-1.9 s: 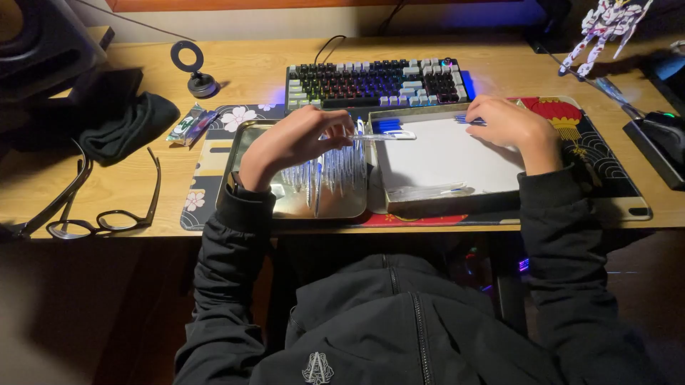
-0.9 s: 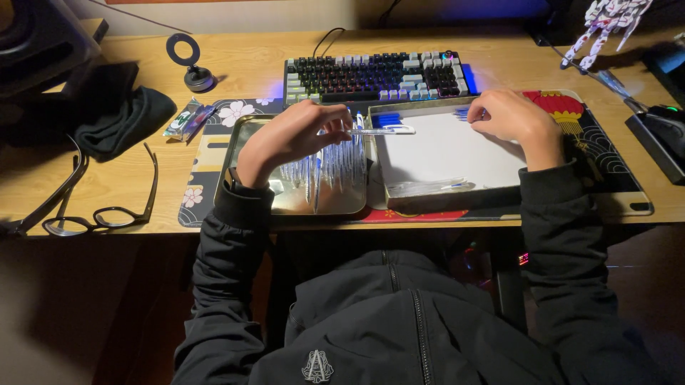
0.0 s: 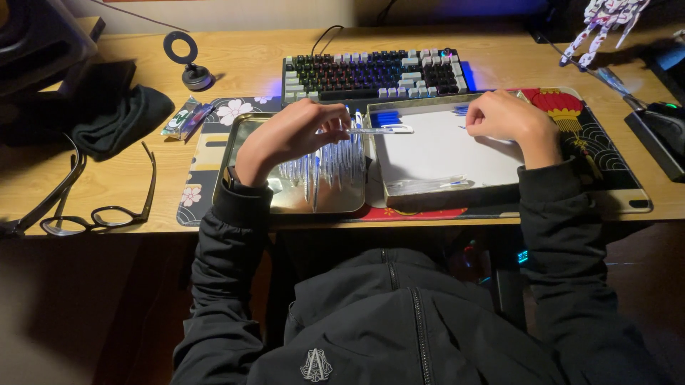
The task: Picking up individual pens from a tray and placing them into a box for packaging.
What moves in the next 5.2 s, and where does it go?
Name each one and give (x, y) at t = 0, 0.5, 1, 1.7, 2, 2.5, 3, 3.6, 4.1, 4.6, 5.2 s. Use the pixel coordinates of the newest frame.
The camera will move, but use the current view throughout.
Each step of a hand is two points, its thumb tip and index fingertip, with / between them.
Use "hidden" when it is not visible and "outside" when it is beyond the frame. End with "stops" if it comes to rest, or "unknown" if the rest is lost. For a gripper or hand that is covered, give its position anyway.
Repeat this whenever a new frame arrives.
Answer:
clear pen barrel with white clip: (379, 130) (378, 129) (377, 123) (377, 127) (376, 131) (373, 128) (375, 111) (376, 114) (376, 118) stops
thin blue ink refill: (470, 127) (462, 117) (462, 105) (434, 121) (417, 127) hidden hidden hidden hidden hidden hidden
right hand: (466, 133)/(472, 133) (451, 127)/(457, 120) (446, 114)/(442, 105) (426, 128)/(425, 123) (415, 133)/(411, 124) (395, 120)/(406, 125) (462, 56)/(447, 55) (401, 142)/(392, 133) (400, 146)/(392, 135) (409, 145)/(414, 139) (406, 149)/(418, 143)

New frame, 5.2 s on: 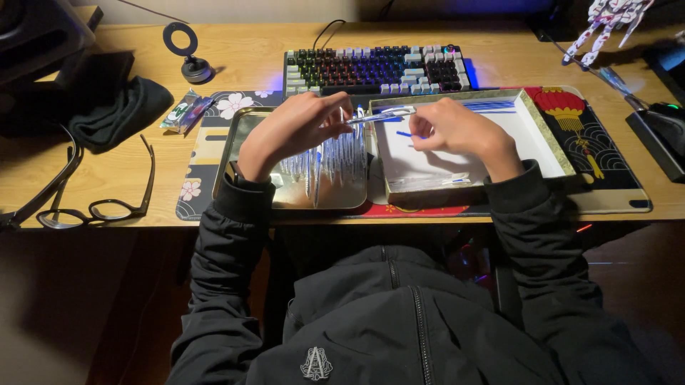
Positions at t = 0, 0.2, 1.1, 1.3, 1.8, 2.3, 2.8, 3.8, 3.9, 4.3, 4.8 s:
small blue pen plunger: (406, 134) (418, 121) (426, 92) (422, 95) (413, 105) (416, 101) (413, 101) hidden hidden hidden hidden
left hand: (346, 132)/(350, 121) (344, 131)/(348, 119) (348, 127)/(347, 115) (347, 127)/(348, 115) (347, 133)/(348, 119) (345, 125)/(347, 111) (349, 118)/(348, 114) (351, 125)/(348, 122) stops
right hand: (408, 144)/(420, 139) (409, 129)/(411, 119) (437, 91)/(434, 86) (432, 96)/(429, 90) (424, 111)/(417, 102) (420, 108)/(414, 99) (421, 108)/(410, 98) (410, 129)/(396, 122) (409, 129)/(398, 122) (406, 127)/(397, 111) (406, 129)/(393, 112)

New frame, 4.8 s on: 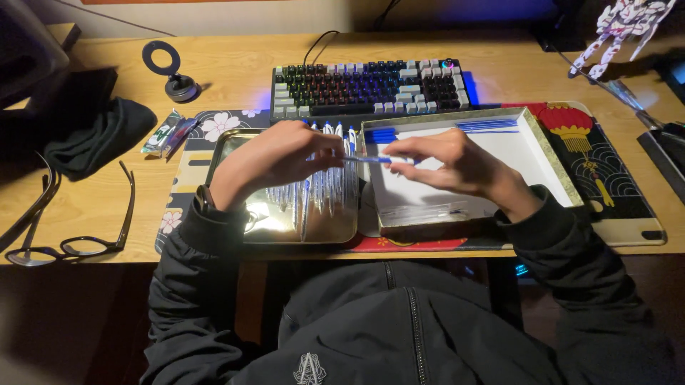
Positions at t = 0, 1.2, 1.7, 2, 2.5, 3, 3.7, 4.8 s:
left hand: (339, 163)/(340, 165) (306, 176)/(317, 137) (298, 156)/(303, 135) (301, 159)/(307, 135) (301, 164)/(302, 125) (296, 152)/(296, 120) (300, 147)/(300, 119) (302, 146)/(305, 119)
right hand: (395, 169)/(381, 152) (403, 157)/(399, 155) (412, 158)/(409, 158) (413, 158)/(411, 160) (415, 160)/(412, 159) (427, 143)/(428, 142) (438, 154)/(442, 152) (421, 191)/(425, 186)

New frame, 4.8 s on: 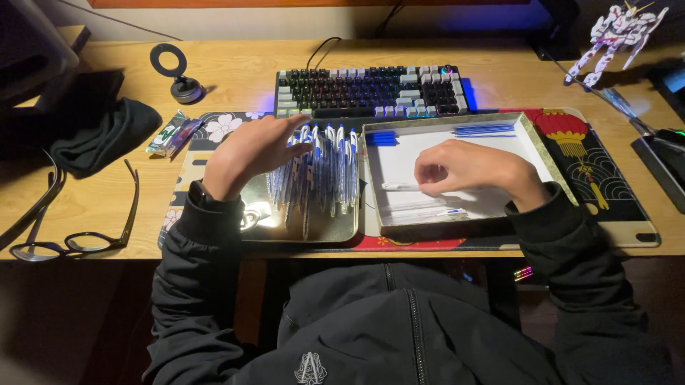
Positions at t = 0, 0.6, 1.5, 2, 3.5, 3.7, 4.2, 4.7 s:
clear pen barrel with white clip: (412, 187) (412, 162) (383, 148) (387, 132) (347, 123) stops
left hand: (306, 147)/(309, 122) (307, 142)/(313, 119) (350, 150)/(359, 137) (348, 134)/(354, 129) (339, 124)/(344, 118) stops
right hand: (421, 193)/(426, 188) (422, 167)/(421, 157) (408, 149)/(385, 145) (412, 143)/(407, 145) (511, 227)/(518, 216) (522, 227)/(522, 218) (481, 229)/(474, 218) (489, 228)/(496, 222)

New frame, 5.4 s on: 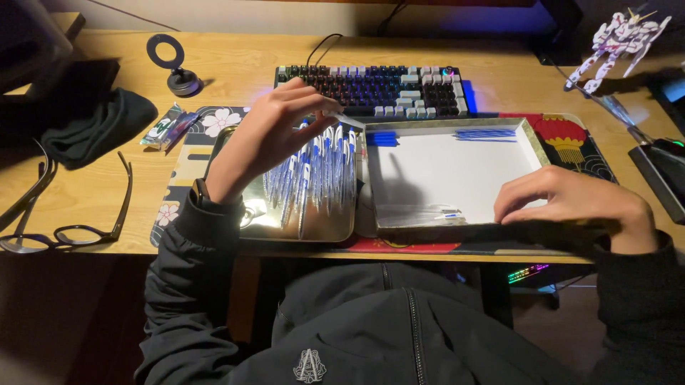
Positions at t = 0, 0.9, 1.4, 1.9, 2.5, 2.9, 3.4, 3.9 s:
clear pen barrel with white clip: (345, 119) (348, 133) (358, 138) (389, 147) (419, 145) (402, 117) (396, 118) (388, 147)
left hand: (335, 121)/(340, 117) (335, 129)/(340, 122) (350, 137)/(351, 129) (374, 163)/(376, 127) (369, 155)/(375, 155) (354, 133)/(359, 124) (350, 131)/(352, 125) (346, 153)/(348, 154)
right hand: (506, 224)/(499, 229) (442, 126)/(424, 115) (416, 141)/(394, 110) (384, 151)/(386, 166) (395, 156)/(388, 145) (458, 112)/(452, 106) (447, 111)/(442, 108) (423, 158)/(418, 142)

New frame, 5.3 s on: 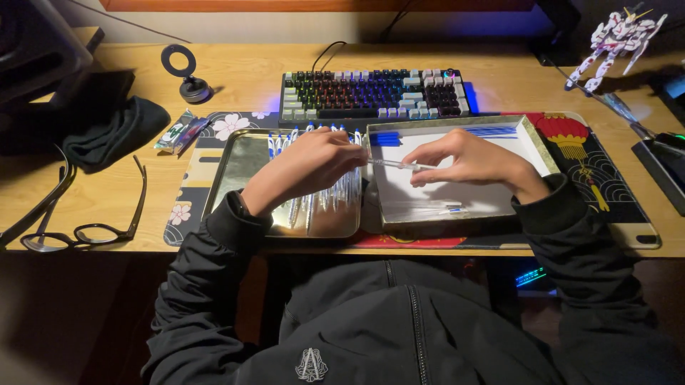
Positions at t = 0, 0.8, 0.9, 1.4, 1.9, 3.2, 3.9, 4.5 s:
clear pen barrel with white clip: (398, 164) (414, 145) (413, 147) (416, 151) (414, 154) (396, 136) (394, 145) (404, 130)
left hand: (358, 165)/(361, 165) (363, 191)/(363, 182) (363, 196)/(367, 187) (357, 224)/(375, 203) (361, 203)/(366, 196) (361, 147)/(357, 145) (368, 160)/(371, 150) (371, 153)/(367, 150)
right hand: (415, 179)/(400, 170) (426, 145)/(419, 140) (426, 146)/(418, 141) (426, 150)/(416, 148) (424, 151)/(416, 152) (427, 142)/(412, 138) (425, 146)/(408, 145) (466, 92)/(446, 98)

